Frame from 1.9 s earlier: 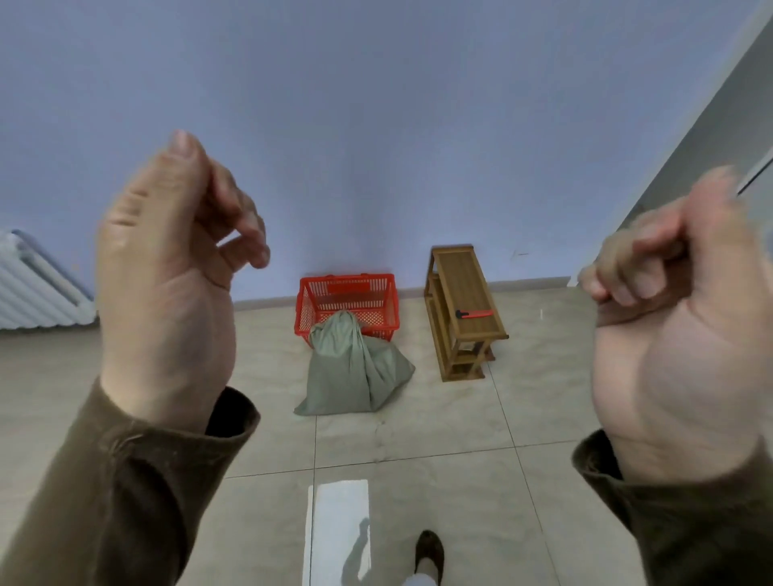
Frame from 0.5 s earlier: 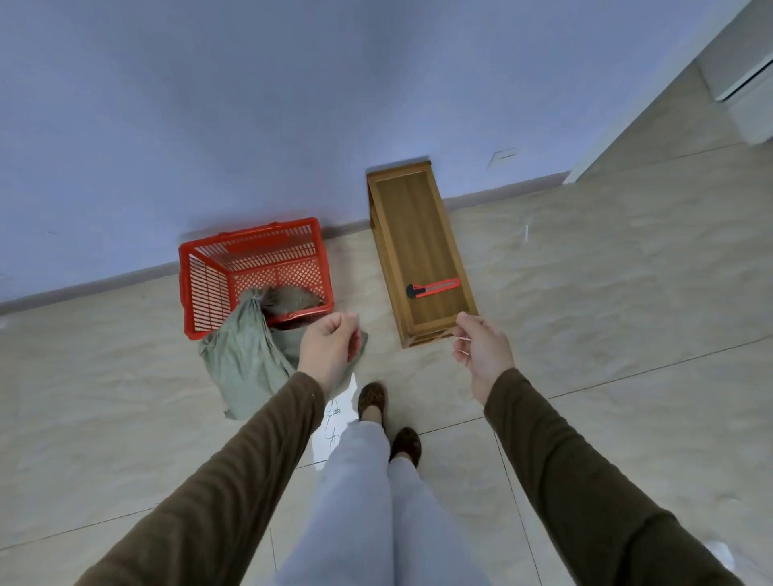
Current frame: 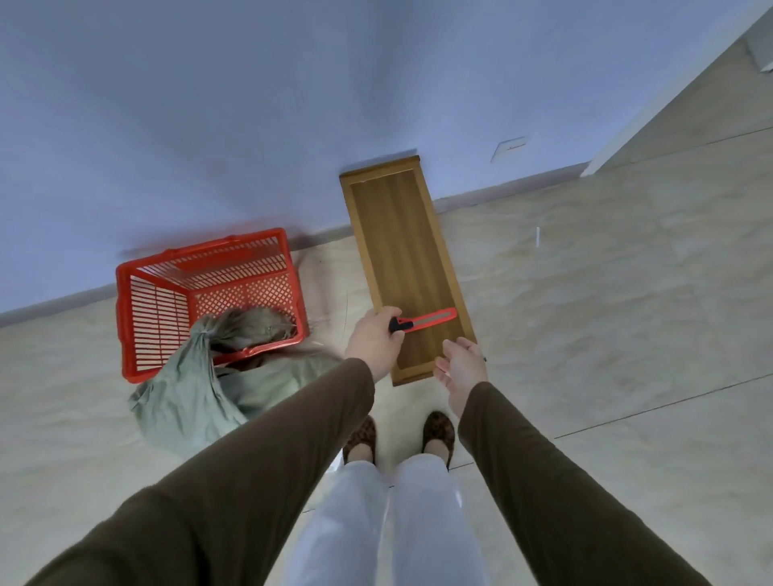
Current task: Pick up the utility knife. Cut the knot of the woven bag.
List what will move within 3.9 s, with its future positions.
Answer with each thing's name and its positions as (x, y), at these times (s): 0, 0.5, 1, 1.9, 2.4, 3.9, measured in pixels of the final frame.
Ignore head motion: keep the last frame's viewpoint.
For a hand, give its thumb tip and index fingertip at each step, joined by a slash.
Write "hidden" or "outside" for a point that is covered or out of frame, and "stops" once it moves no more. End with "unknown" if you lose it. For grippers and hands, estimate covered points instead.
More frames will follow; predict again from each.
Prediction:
red utility knife: (424, 320) (431, 319) (408, 308) (231, 390) (199, 385) (169, 385)
green woven bag: (211, 393) (211, 393) (211, 393) (211, 393) (211, 393) (214, 421)
left hand: (399, 328)/(401, 312) (411, 317)/(420, 312) (400, 328)/(403, 312) (206, 432)/(211, 415) (148, 423)/(154, 413) (151, 405)/(128, 375)
right hand: (443, 344)/(452, 337) (424, 332)/(426, 328) (404, 328)/(412, 314) (237, 404)/(227, 392) (206, 388)/(197, 392) (158, 395)/(155, 384)

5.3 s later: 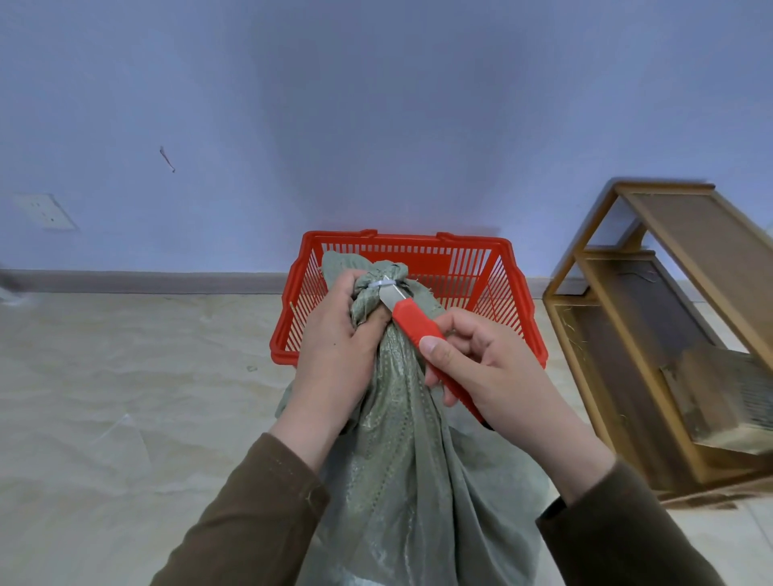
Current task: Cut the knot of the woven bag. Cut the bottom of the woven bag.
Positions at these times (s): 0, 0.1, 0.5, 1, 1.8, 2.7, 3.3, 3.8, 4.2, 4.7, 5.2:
red utility knife: (432, 348) (434, 348) (440, 360) (436, 355) (468, 349) (465, 357) (453, 356) (446, 343) (534, 43) hidden hidden
green woven bag: (405, 441) (406, 444) (408, 465) (398, 464) (400, 459) (386, 446) (355, 446) (384, 360) (405, 123) hidden hidden
thin white tie: (383, 283) (386, 285) (402, 289) (399, 296) hidden (369, 302) hidden hidden hidden hidden hidden
left hand: (391, 300)/(389, 288) (391, 303)/(389, 289) (404, 314)/(406, 306) (397, 315)/(403, 307) (420, 320)/(412, 289) (345, 294)/(359, 287) (211, 312)/(189, 305) (407, 249)/(422, 267) (418, 234)/(427, 205) outside outside
right hand: (425, 343)/(424, 351) (429, 344)/(428, 354) (424, 337)/(421, 345) (419, 332)/(414, 362) (442, 327)/(434, 328) (420, 326)/(423, 327) (418, 319)/(419, 314) (392, 333)/(407, 331) outside/(443, 38) unknown

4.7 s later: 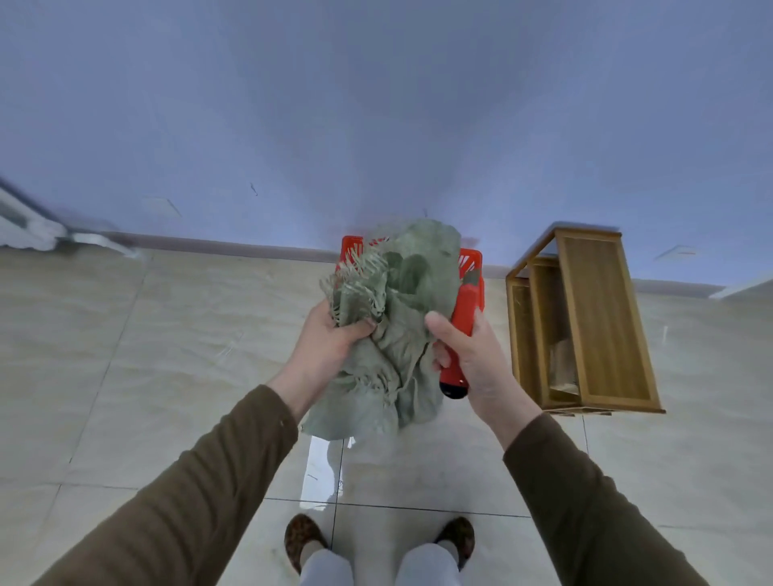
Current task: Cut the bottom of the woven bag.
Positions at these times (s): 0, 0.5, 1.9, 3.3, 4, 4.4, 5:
red utility knife: (461, 333) (520, 319) (526, 319) (516, 394) (519, 374) (511, 370) (502, 368)
green woven bag: (389, 338) (372, 346) (426, 380) (411, 367) (413, 364) stops
left hand: (370, 328)/(371, 305) (290, 323)/(292, 303) (504, 404)/(498, 405) (469, 400)/(464, 394) (486, 393)/(485, 391) (492, 387)/(486, 394) (482, 378)/(462, 395)
right hand: (421, 315)/(434, 312) (472, 309)/(490, 314) (489, 334)/(485, 331) (529, 382)/(515, 394) (541, 358)/(528, 372) (529, 360)/(523, 365) (514, 361)/(504, 368)

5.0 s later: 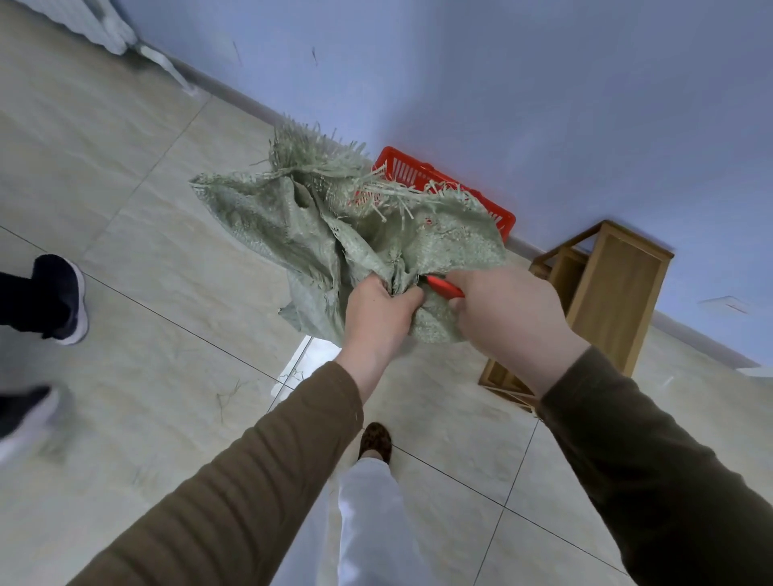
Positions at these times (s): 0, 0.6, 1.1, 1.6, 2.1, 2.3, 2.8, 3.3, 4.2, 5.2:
red utility knife: (447, 289) (443, 292) (446, 296) (458, 246) (487, 257) (487, 255) (461, 220) (511, 233) (451, 181) (429, 176)
green woven bag: (360, 244) (354, 246) (371, 254) (355, 244) (358, 267) (368, 272) (397, 286) (389, 257) (382, 302) (394, 326)
left hand: (424, 291)/(398, 300) (423, 289)/(404, 263) (419, 287)/(399, 298) (397, 291)/(385, 277) (355, 306)/(357, 294) (373, 283)/(320, 277) (353, 287)/(364, 257) (323, 184)/(338, 191) (322, 263)/(289, 194) (375, 238)/(388, 217)
right hand: (460, 286)/(450, 291) (437, 297)/(433, 294) (442, 296)/(442, 312) (424, 261)/(442, 260) (443, 256)/(453, 273) (447, 266)/(460, 282) (410, 248)/(487, 166) (465, 211)/(457, 234) (419, 193)/(457, 213) (412, 183)/(423, 185)

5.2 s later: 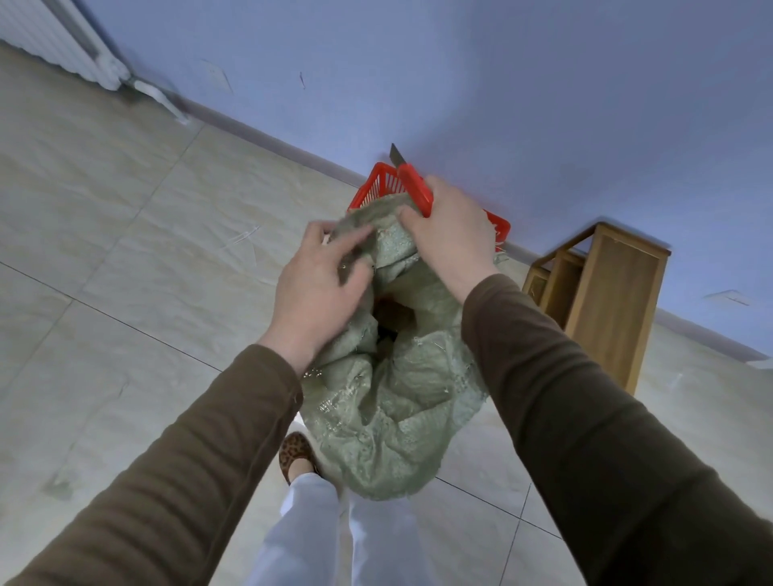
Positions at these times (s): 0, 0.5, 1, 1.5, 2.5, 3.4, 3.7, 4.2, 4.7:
red utility knife: (418, 193) (433, 177) (388, 294) (398, 297) (408, 285) (409, 288) (412, 295) (429, 314) (431, 310)
green woven bag: (393, 344) (404, 338) (418, 331) (419, 335) (415, 342) (410, 352) (413, 354) (423, 378) (423, 397)
left hand: (368, 259)/(380, 236) (352, 265)/(353, 274) (355, 265)/(363, 271) (356, 267)/(356, 274) (363, 276)/(368, 244) (368, 291)/(374, 272) (378, 283)/(381, 233) (395, 291)/(406, 289) (396, 289)/(400, 300)
right hand: (401, 202)/(413, 202) (418, 177)/(433, 175) (391, 306)/(396, 300) (402, 307)/(407, 315) (409, 295)/(412, 301) (404, 295)/(405, 306) (403, 302)/(391, 294) (417, 306)/(402, 296) (424, 313)/(413, 317)

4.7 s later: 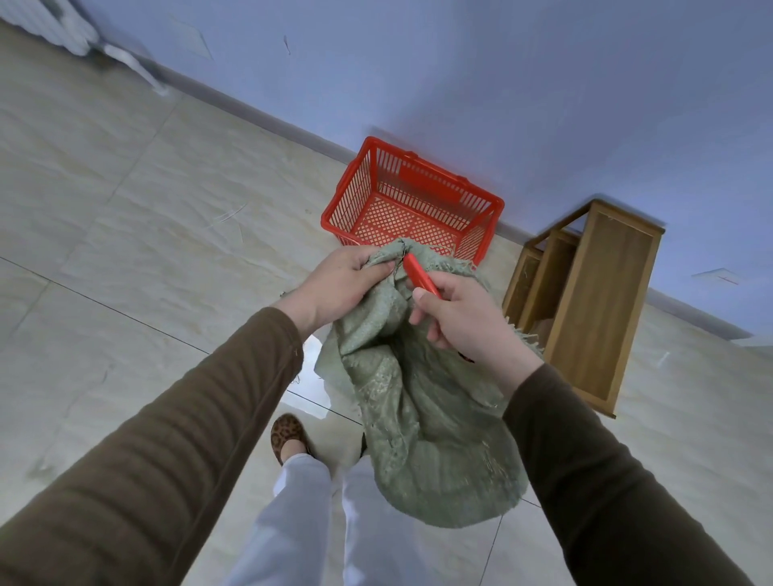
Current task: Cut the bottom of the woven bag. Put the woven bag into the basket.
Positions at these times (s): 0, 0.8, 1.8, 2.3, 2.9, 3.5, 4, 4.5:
red utility knife: (425, 285) (443, 262) (425, 169) (570, 198) (513, 175) outside (528, 262) (644, 104)
green woven bag: (417, 375) (407, 361) (395, 305) (406, 282) (398, 302) (428, 287) (473, 216) (490, 157)
left hand: (389, 263)/(392, 275) (380, 261)/(397, 258) (350, 302)/(348, 280) (333, 197)/(339, 207) (389, 159)/(413, 167) (463, 73)/(484, 89) outside (493, 153)/(495, 94)
right hand: (418, 288)/(406, 293) (405, 274)/(419, 242) (404, 191)/(400, 183) (515, 200)/(521, 186) (442, 183)/(445, 190) outside (514, 107)/(509, 100) outside

